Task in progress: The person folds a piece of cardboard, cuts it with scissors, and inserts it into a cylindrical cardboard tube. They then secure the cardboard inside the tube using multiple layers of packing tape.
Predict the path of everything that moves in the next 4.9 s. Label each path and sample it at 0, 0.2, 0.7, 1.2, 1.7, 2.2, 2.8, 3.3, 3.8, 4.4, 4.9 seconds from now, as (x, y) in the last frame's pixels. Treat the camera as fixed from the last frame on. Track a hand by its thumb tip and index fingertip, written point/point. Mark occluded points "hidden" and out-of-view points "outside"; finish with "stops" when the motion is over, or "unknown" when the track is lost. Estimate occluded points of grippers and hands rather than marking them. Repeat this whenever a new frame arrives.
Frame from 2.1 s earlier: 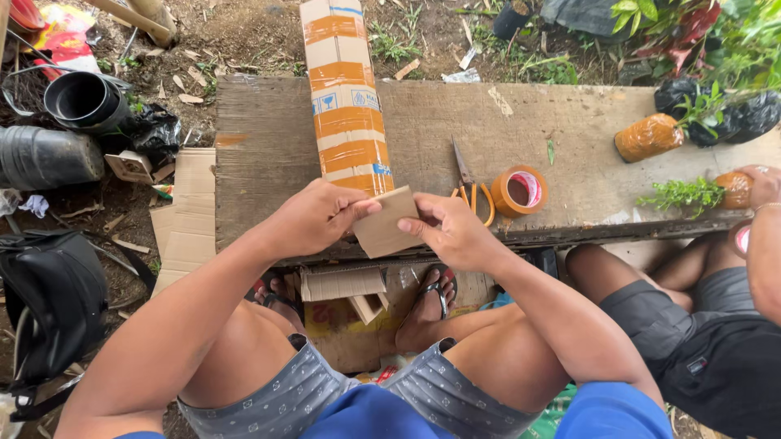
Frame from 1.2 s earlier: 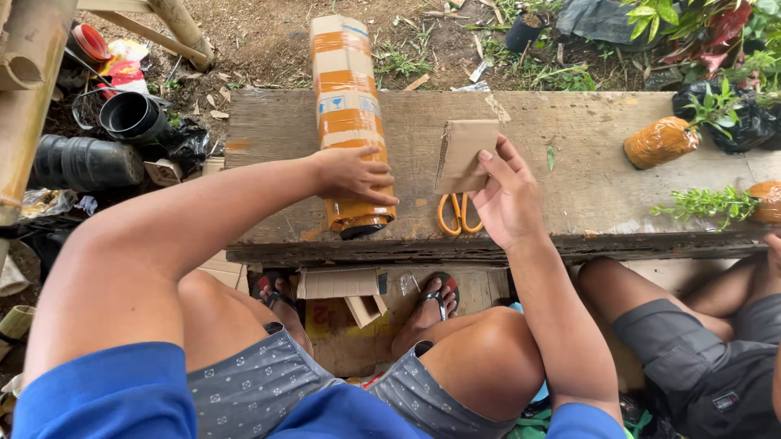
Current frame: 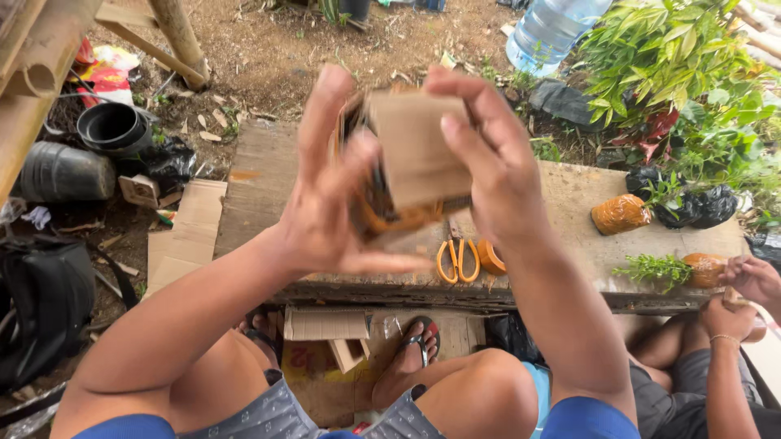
cardboard tube wrapped in orange tape: (384, 189) (420, 244) (446, 273) (451, 244) (404, 192) (434, 220) (419, 221) (441, 199) (418, 194) (393, 190) (389, 212)
folded square cardboard piece: (421, 146) (433, 252) (451, 280) (461, 231) (441, 129) (460, 193) (446, 210) (462, 173) (453, 150) (444, 126) (404, 186)
roll of brown packing tape: (491, 256) (491, 256) (491, 256) (491, 256) (491, 256) (491, 256) (491, 256) (491, 256) (491, 256) (529, 210) (715, 95)
left hand: (429, 259)/(381, 149) (433, 326)/(436, 254) (416, 311)/(432, 267) (425, 266)/(442, 222) (420, 203)/(426, 125) (430, 270)/(452, 188) (413, 285)/(412, 138) (438, 257)/(434, 135) unknown
right hand: (448, 131)/(440, 92) (459, 227)/(449, 159) (474, 272)/(467, 220) (478, 211)/(479, 189) (443, 196)/(456, 122) (469, 278)/(482, 184) (457, 295)/(471, 199) (468, 250)/(485, 163) (536, 169)/(537, 165) (555, 212)/(541, 205) (630, 185)/(648, 115)

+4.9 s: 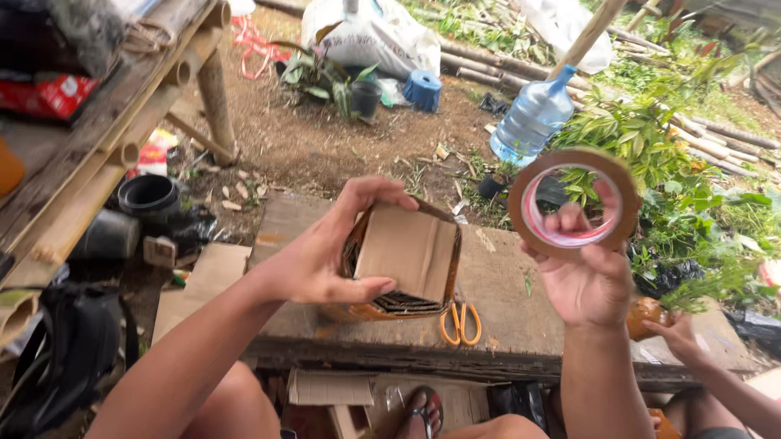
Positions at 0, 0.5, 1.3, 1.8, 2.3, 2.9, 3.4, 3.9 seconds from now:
cardboard tube wrapped in orange tape: (390, 274) (363, 243) (355, 253) stops
folded square cardboard piece: (405, 252) (369, 201) stops
roll of brown packing tape: (572, 205) (388, 135) (360, 147) (377, 152) (373, 155) (378, 159) (385, 159) (372, 163)
left hand: (390, 289)/(400, 192) (379, 210)/(365, 107) (349, 16)/(343, 70) (357, 71)/(336, 84) (340, 85)/(343, 78) (329, 162)/(369, 50) (344, 125)/(375, 44) (333, 123)/(344, 118)
right hand: (587, 253)/(593, 198) (427, 153)/(433, 100) (376, 151)/(389, 113) (381, 154)/(395, 123) (385, 155)/(395, 127) (385, 159)/(396, 122) (384, 159)/(397, 121) (378, 160)/(389, 124)

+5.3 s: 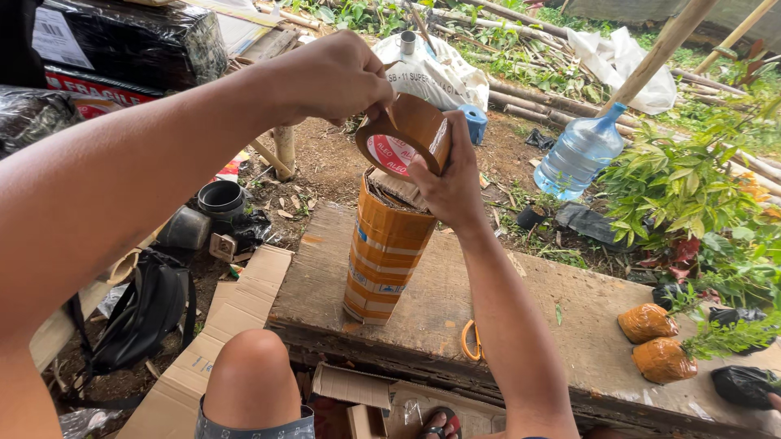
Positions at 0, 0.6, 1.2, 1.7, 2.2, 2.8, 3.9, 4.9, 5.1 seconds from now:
cardboard tube wrapped in orange tape: (387, 250) (387, 250) (387, 250) (387, 250) (387, 250) (399, 259) (399, 265) (384, 235) (388, 237)
roll of brown packing tape: (404, 138) (402, 140) (394, 132) (389, 133) (393, 135) (401, 148) (474, 205) (446, 258) (421, 264)
left hand: (390, 95)/(380, 111) (419, 76)/(396, 75) (378, 133)/(374, 145) (377, 162)/(372, 175) (362, 170)/(366, 167) (430, 244)/(379, 146) (408, 275)/(387, 164) (389, 242)/(392, 168) (403, 249)/(413, 189)
right hand: (415, 160)/(429, 128) (414, 156)/(433, 127) (406, 154)/(432, 135) (417, 150)/(435, 134) (431, 144)/(443, 131) (446, 174)/(450, 118) (494, 192)/(519, 218) (485, 236)/(468, 253) (469, 256)/(441, 262)

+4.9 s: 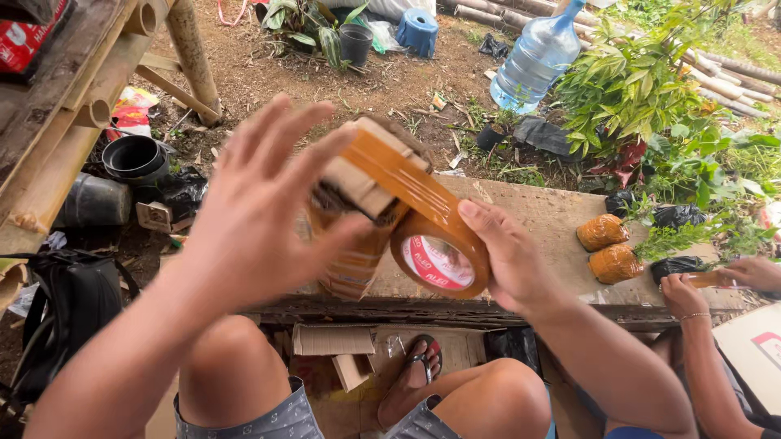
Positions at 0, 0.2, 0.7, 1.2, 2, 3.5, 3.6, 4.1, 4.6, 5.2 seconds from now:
cardboard tube wrapped in orange tape: (358, 226) (361, 223) (368, 222) (371, 214) (358, 234) (388, 228) (387, 229) (382, 221) (391, 210) (367, 202)
folded square cardboard piece: (372, 167) (378, 160) (376, 174) (378, 166) (365, 203) (404, 196) (401, 197) (396, 174) (398, 167) (383, 164)
roll of brown packing tape: (441, 252) (416, 273) (410, 302) (413, 302) (384, 325) (384, 325) (384, 325) (384, 325) (384, 325) (399, 288)
left hand: (364, 231)/(358, 136) (380, 235)/(386, 159) (376, 248)/(393, 176) (366, 241)/(418, 193) (318, 138)/(359, 145) (383, 229)/(367, 179) (378, 226)/(364, 178) (356, 177)/(363, 152) (361, 227)/(348, 168) (391, 345)/(380, 271)
right hand: (470, 205)/(449, 223) (458, 236)/(423, 240) (409, 283)/(384, 272) (406, 283)/(385, 273) (380, 260)/(384, 185) (457, 238)/(421, 159) (451, 249)/(418, 159) (382, 243)/(422, 159) (389, 236)/(433, 157) (450, 209)/(458, 205)

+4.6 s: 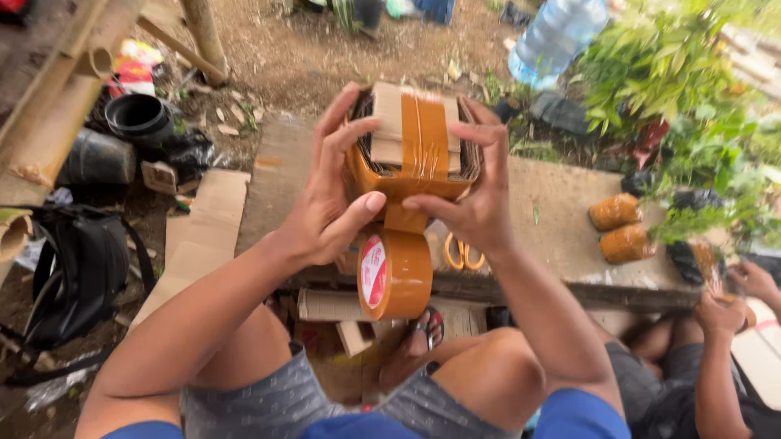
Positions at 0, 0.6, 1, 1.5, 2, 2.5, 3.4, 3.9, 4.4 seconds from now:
cardboard tube wrapped in orange tape: (405, 177) (380, 168) (380, 168) (380, 168) (380, 168) (380, 168) (354, 186) (346, 187) (346, 187)
folded square cardboard piece: (415, 129) (399, 126) (399, 126) (399, 126) (399, 126) (399, 126) (397, 131) stops
roll of brown packing tape: (394, 273) (401, 275) (405, 283) (397, 282) (397, 274) (383, 283) (376, 323) (348, 335) (341, 364)
orange-handled scissors: (463, 250) (463, 250) (463, 250) (514, 179) (438, 239) stops
small dark cutting blade: hidden hidden hidden hidden (458, 250) (439, 210) (460, 177) hidden hidden
left hand: (375, 194)/(361, 129) (403, 314)/(393, 240) (413, 331)/(393, 224) (405, 325)/(385, 229) (414, 320)/(397, 232) (399, 333)/(385, 238) (371, 359)/(386, 277) (343, 372)/(389, 251) (322, 412)/(400, 303)
right hand: (403, 203)/(452, 119) (463, 178)/(471, 174) (458, 248)/(474, 239) (486, 226)/(485, 218) (465, 246)/(466, 236) (448, 236)/(435, 217) (381, 217)/(440, 169) (467, 191)/(468, 169) (464, 175)/(450, 89)

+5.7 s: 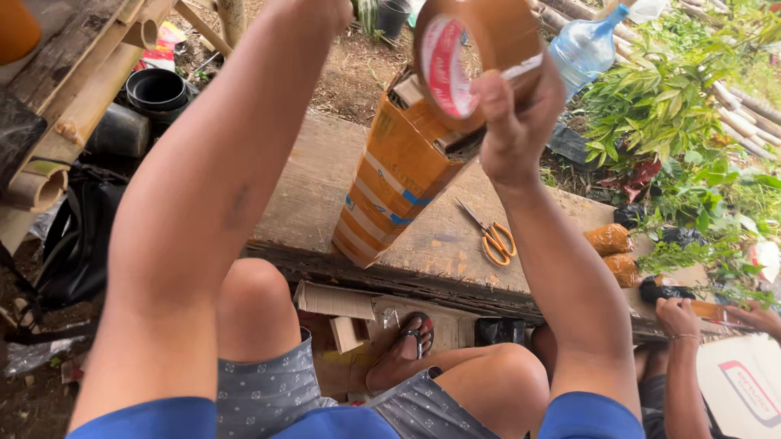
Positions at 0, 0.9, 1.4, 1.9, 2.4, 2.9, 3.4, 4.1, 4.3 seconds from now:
cardboard tube wrapped in orange tape: (400, 177) (400, 177) (399, 186) (441, 223) (452, 236) (459, 224) (463, 232) (461, 223) (463, 219)
roll of brown packing tape: (478, 59) (479, 39) (485, 53) (559, 129) (565, 129) (597, 187) (590, 199) (585, 187) (594, 195)
left hand: outside (388, 115)/(397, 88) (448, 124)/(440, 53) (496, 232)/(487, 87) (494, 239)/(478, 87) (481, 252)/(482, 105) (484, 234)/(504, 109) (491, 237)/(469, 132) (486, 240)/(467, 136)
right hand: (477, 81)/(482, 43) (522, 29)/(513, 39) (559, 32)/(534, 58) (643, 91)/(581, 116) (573, 86)/(587, 134) (618, 151)/(630, 189) (611, 152)/(599, 183) (582, 147)/(572, 177) (576, 169)/(583, 195)

